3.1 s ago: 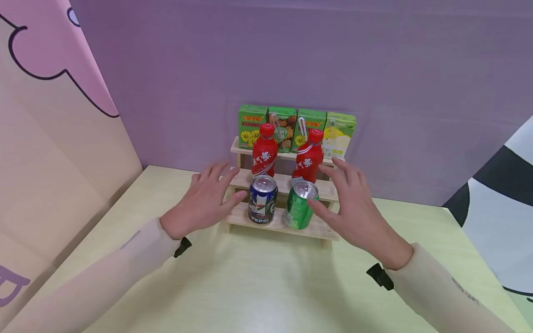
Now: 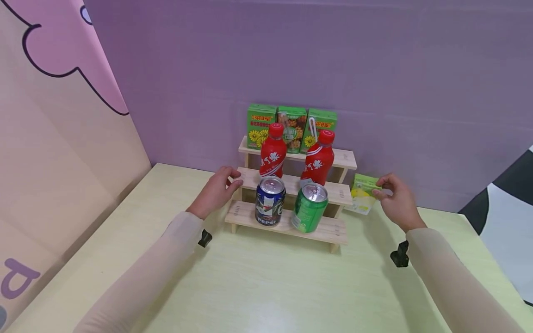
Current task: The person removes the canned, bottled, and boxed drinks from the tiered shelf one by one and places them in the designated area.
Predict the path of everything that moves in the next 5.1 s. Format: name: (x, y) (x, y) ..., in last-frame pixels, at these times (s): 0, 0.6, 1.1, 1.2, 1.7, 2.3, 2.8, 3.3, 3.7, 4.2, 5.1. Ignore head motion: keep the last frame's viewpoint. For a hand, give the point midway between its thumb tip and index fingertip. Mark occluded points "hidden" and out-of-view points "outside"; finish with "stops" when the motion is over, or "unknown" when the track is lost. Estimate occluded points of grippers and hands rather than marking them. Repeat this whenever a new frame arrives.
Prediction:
green chrysanthemum tea carton with straw: (320, 128) (320, 128) (320, 128) (320, 128) (320, 128) (320, 128) (352, 130) (395, 153) (403, 180) (392, 199) (382, 204)
right hand: (381, 187) (376, 192) (379, 158) (374, 149) (338, 124) (338, 124) (369, 126) (416, 147) (422, 174) (410, 192) (401, 197)

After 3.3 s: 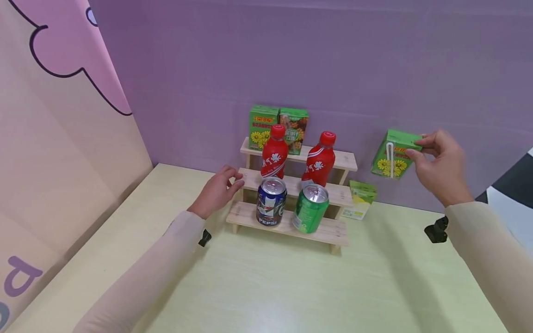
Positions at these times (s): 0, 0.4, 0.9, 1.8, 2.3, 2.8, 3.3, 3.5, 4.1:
green chrysanthemum tea carton with straw: (396, 154) (403, 182) (392, 200) (382, 205) stops
right hand: (417, 149) (422, 176) (410, 193) (401, 199) (402, 185) (385, 174) (346, 129) (327, 122) (312, 122)

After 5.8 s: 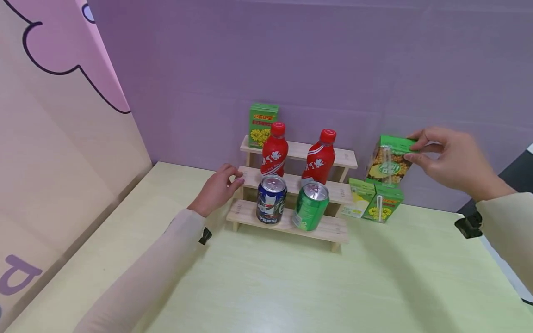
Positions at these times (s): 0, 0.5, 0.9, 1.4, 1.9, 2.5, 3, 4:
green drink carton with brown fruit picture: (391, 160) (392, 197) (380, 216) (365, 217) (360, 211) stops
right hand: (413, 158) (413, 196) (401, 215) (380, 211) (375, 206) (378, 199) (377, 181) (303, 119)

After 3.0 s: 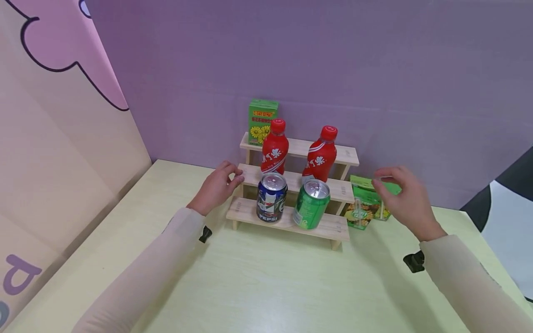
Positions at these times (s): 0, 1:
right hand: (378, 179) (303, 116)

